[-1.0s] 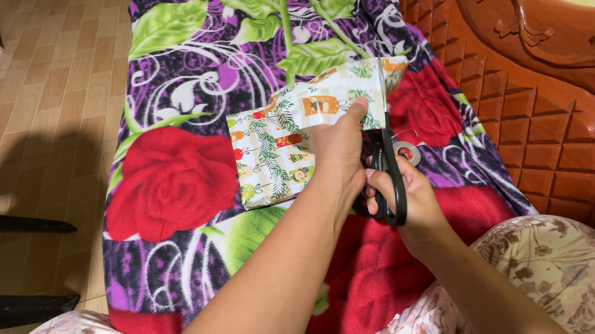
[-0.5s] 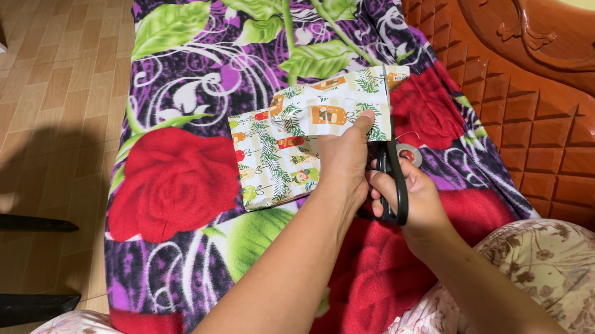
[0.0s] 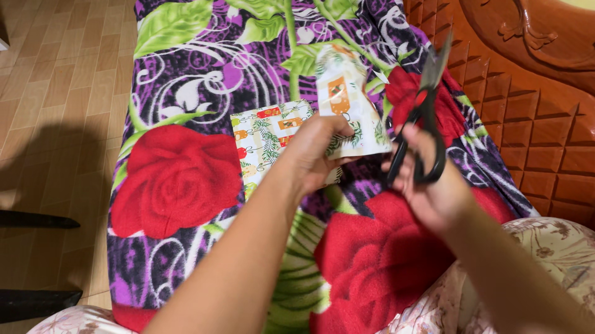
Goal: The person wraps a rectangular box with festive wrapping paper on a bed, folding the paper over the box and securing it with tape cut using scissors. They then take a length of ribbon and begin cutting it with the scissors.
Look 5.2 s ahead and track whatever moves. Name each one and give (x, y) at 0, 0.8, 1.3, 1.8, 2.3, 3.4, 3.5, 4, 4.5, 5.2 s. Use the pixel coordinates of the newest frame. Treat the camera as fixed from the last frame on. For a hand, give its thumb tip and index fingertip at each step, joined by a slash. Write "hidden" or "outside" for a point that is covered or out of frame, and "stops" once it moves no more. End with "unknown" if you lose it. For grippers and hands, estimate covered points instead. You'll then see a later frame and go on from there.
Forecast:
black-handled scissors with red pivot: (425, 107) (447, 70) (443, 61) (449, 68) (463, 81) (423, 87) (402, 112) (364, 154) (362, 147) (363, 146)
loose piece of festive wrapping paper: (350, 104) (349, 107) (347, 106) (350, 115) (368, 118) (335, 90) (323, 83) (296, 74) (310, 83) (314, 79)
left hand: (349, 128)/(356, 117) (301, 100)/(298, 103) (286, 76)/(300, 79) (276, 78)/(297, 73) (276, 86)/(297, 93) (325, 83)/(333, 69) (312, 76)/(322, 61) (297, 69)/(296, 61) (323, 74)/(316, 74) (325, 68)/(323, 65)
right hand: (412, 130)/(400, 136) (403, 104)/(412, 95) (403, 95)/(395, 85) (409, 102)/(413, 92) (422, 101)/(426, 97) (398, 112)/(388, 121) (381, 143)/(376, 138) (356, 196)/(346, 180) (355, 193)/(358, 188) (352, 197)/(354, 179)

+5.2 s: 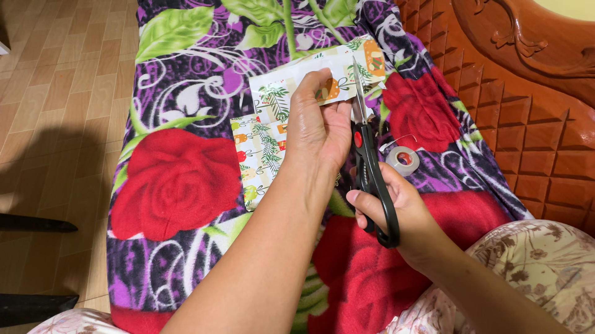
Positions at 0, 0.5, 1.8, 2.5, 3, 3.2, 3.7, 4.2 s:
black-handled scissors with red pivot: (362, 147) (373, 142) (384, 140) (387, 141) (428, 91) (425, 80) (433, 64) (427, 71)
loose piece of festive wrapping paper: (314, 80) (332, 88) (334, 105) (329, 112) (352, 114) (357, 115) (360, 112) (341, 106)
left hand: (325, 69)/(323, 67) (339, 82)/(338, 83) (351, 109)/(357, 108) (351, 112)/(348, 111) (349, 135)/(359, 123) (343, 131)/(351, 126) (342, 107)/(342, 95) (324, 118)/(323, 110)
right hand: (350, 197)/(352, 179) (363, 184)/(359, 171) (370, 177)/(367, 168) (370, 179)/(376, 172) (397, 119)/(394, 122) (389, 114)/(387, 112) (390, 109)/(401, 98) (391, 109)/(392, 111)

